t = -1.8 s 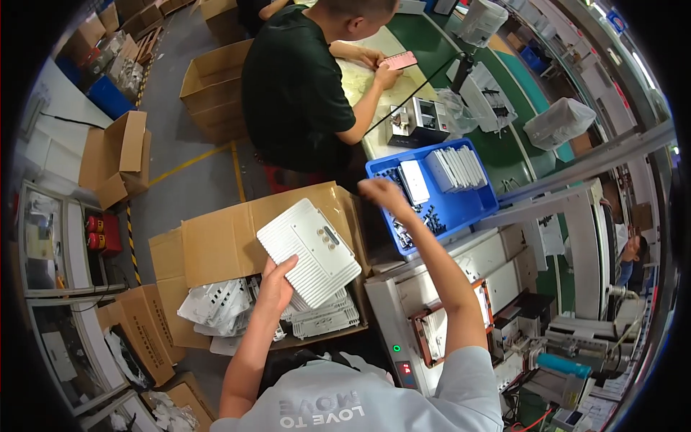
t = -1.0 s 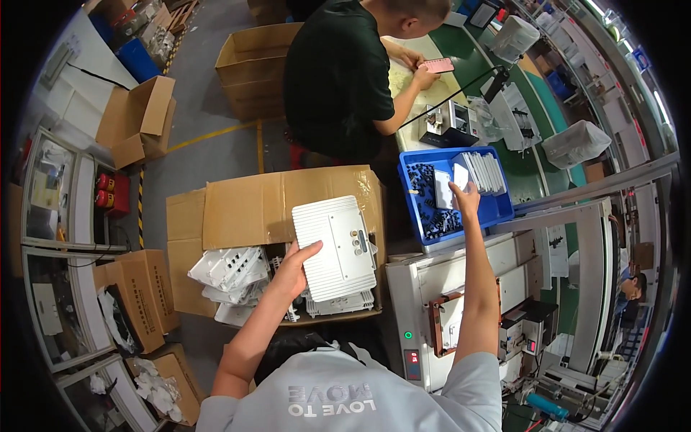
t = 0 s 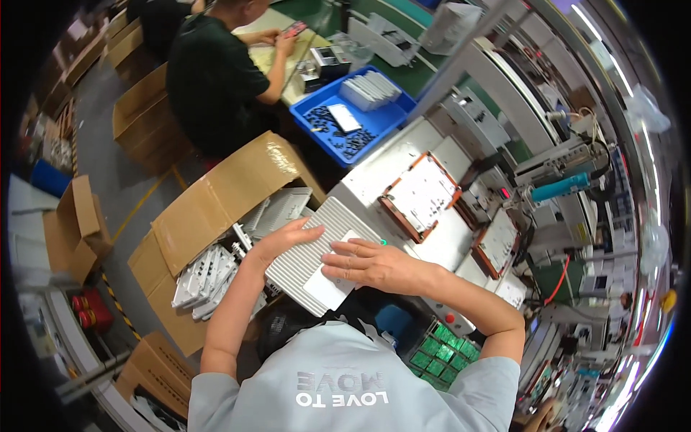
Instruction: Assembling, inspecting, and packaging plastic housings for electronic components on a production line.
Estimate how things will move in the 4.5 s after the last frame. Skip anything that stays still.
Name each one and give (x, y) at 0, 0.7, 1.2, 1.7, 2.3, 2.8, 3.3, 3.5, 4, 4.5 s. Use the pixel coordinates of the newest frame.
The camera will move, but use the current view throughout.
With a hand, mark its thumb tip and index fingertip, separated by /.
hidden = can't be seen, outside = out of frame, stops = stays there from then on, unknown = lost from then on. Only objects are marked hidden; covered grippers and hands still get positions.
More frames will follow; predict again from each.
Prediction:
white ribbed plastic housing: (323, 255) (386, 257) (356, 234) (347, 233) (340, 209) (323, 202) (311, 203) (315, 199) (337, 181) (352, 183)
white ribbed plastic housing: (422, 194) (422, 194) (422, 194) (422, 194) (422, 194) (422, 194) (413, 190) (431, 188) (508, 318) (506, 338)
left hand: (322, 229)/(332, 227) (368, 274)/(361, 258) (348, 248)/(352, 232) (337, 244)/(341, 229) (331, 217)/(332, 205) (314, 212)/(316, 199) (301, 211)/(301, 199) (305, 207)/(307, 194) (331, 184)/(329, 174) (346, 186)/(343, 176)
right hand: (360, 288)/(325, 268) (419, 271)/(405, 270) (448, 194)/(445, 201) (449, 187)/(448, 196) (414, 211)/(426, 214) (412, 226)/(429, 218) (417, 201)/(427, 206) (434, 195)/(443, 197) (507, 334)/(512, 332) (507, 347)/(508, 350)

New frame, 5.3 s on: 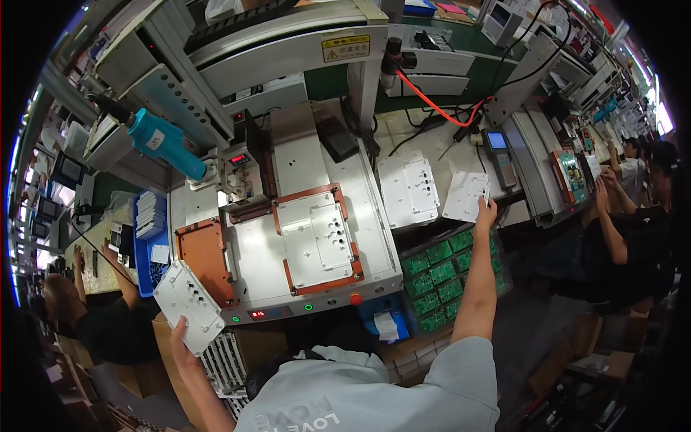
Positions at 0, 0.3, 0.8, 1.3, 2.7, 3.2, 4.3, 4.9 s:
white ribbed plastic housing: (188, 307) (192, 303) (199, 298) (201, 295) (199, 261) stops
left hand: (182, 317)/(183, 302) (184, 315)/(184, 301) (193, 311)/(193, 296) (215, 291)/(218, 271) (235, 280)/(227, 247) (227, 280)/(220, 248) (231, 288)/(227, 247) (234, 284)/(230, 242)
right hand: (482, 197)/(489, 198) (480, 195)/(486, 194) (477, 172)/(478, 168) (243, 281)/(245, 283) (236, 222)/(232, 216) (225, 222)/(227, 218) (241, 279)/(253, 266) (248, 283)/(239, 285)

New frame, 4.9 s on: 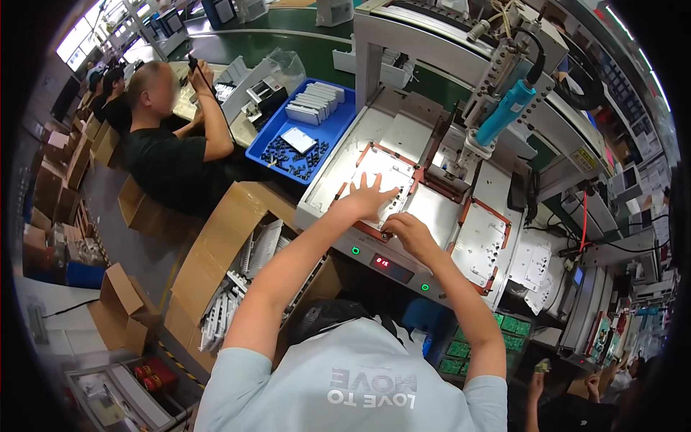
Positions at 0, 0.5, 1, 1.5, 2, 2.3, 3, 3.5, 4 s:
left hand: (372, 223)/(398, 190) (368, 218)/(386, 189) (346, 249)/(346, 244) (352, 249)/(351, 241) (342, 237)/(339, 228) (349, 226)/(346, 219) (302, 181)/(304, 185) (292, 188)/(301, 191) (292, 188)/(301, 191)
right hand: (394, 232)/(387, 227) (387, 228)/(381, 226) (386, 232)/(387, 228) (383, 230)/(386, 227) (369, 330)/(369, 331) (345, 374)/(342, 376) (332, 373)/(333, 373) (325, 391)/(325, 392) (334, 392)/(332, 393)

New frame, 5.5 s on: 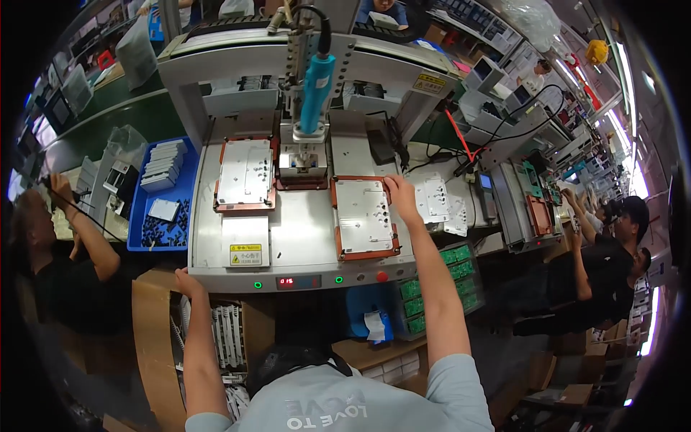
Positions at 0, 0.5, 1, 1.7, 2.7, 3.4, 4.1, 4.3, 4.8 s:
white ribbed plastic housing: (364, 216) (368, 218) (474, 212) (459, 217) stops
white ribbed plastic housing: hidden hidden hidden hidden hidden hidden (169, 302) (165, 310) (223, 321)
left hand: (180, 267)/(191, 264) (180, 266)/(189, 264) (170, 269)/(178, 270) (167, 238)/(176, 232) (185, 269)/(187, 264) (197, 341)/(191, 336) (171, 322)/(165, 307) (165, 333)/(156, 316) (213, 346)/(212, 330)
right hand: (391, 179)/(392, 179) (379, 214)/(393, 214) (477, 224)/(479, 222) (471, 229)/(474, 231) (365, 385)/(362, 385) (346, 367)/(346, 368) (349, 394)/(350, 394) (343, 393)/(344, 393) (347, 356)/(346, 352)

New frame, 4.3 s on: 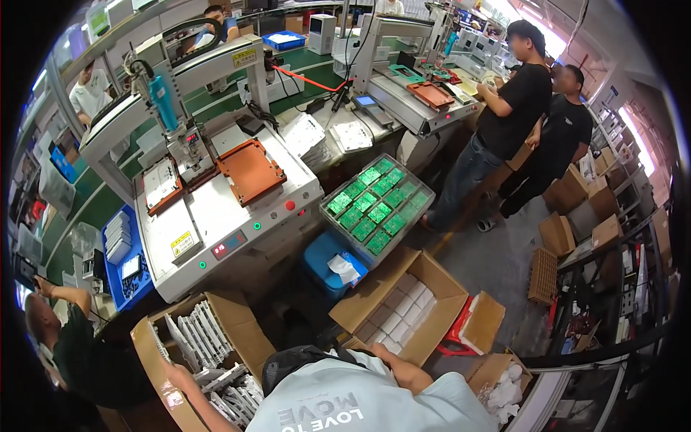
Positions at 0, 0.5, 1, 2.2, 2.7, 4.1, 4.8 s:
white ribbed plastic housing: (162, 346) (183, 304) (157, 307) (153, 314) (239, 262) (386, 361) (393, 383)
small black button strip: hidden hidden hidden (129, 258) (215, 243) (399, 348) (415, 362)
left hand: (171, 367)/(157, 355) (182, 329)/(181, 320) (153, 324)/(159, 316) (160, 310)/(163, 293) (252, 265)/(267, 270) (392, 369)/(404, 387) (395, 364)/(405, 384)
right hand: (364, 350)/(367, 351) (332, 308)/(332, 306) (199, 264)/(200, 265) (131, 259)/(130, 253) (231, 237)/(219, 230) (412, 352)/(413, 348) (418, 375)/(415, 363)

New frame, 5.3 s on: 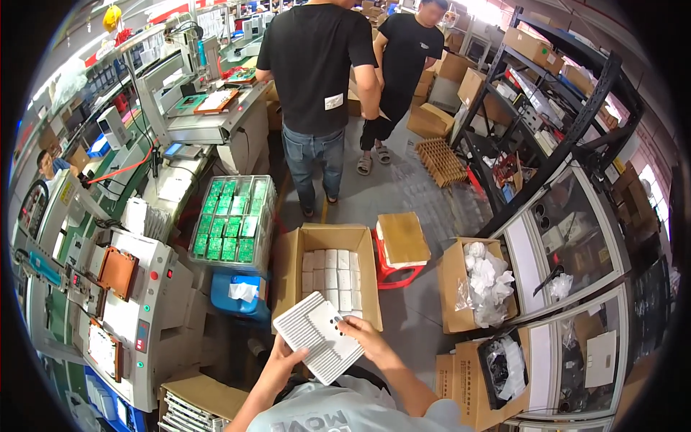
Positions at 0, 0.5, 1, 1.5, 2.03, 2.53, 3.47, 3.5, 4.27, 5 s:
white ribbed plastic housing: (320, 336) (290, 329) (202, 356) (170, 431) outside outside (249, 296) (252, 291) (317, 279) (386, 335)
small black button strip: (337, 325) (312, 322) (208, 338) (159, 420) outside (175, 421) (265, 293) (269, 288) (332, 274) (402, 353)
small white cover plate: (122, 413) (122, 413) (122, 413) (122, 413) (128, 413) (97, 410) (384, 357) (391, 364) (358, 344) (425, 410)
left hand: (296, 341)/(298, 326) (280, 337)/(275, 320) (196, 366)/(194, 355) outside outside outside (229, 297)/(239, 293) (233, 289)/(243, 286) (304, 271)/(316, 270) (377, 325)/(388, 315)
right hand: (339, 324)/(333, 327) (313, 320)/(304, 315) (222, 324)/(218, 319) (113, 380)/(114, 379) (138, 406)/(132, 407) (91, 396)/(90, 397) (403, 356)/(402, 350) (415, 369)/(413, 362) (376, 342)/(382, 331) (463, 406)/(468, 398)

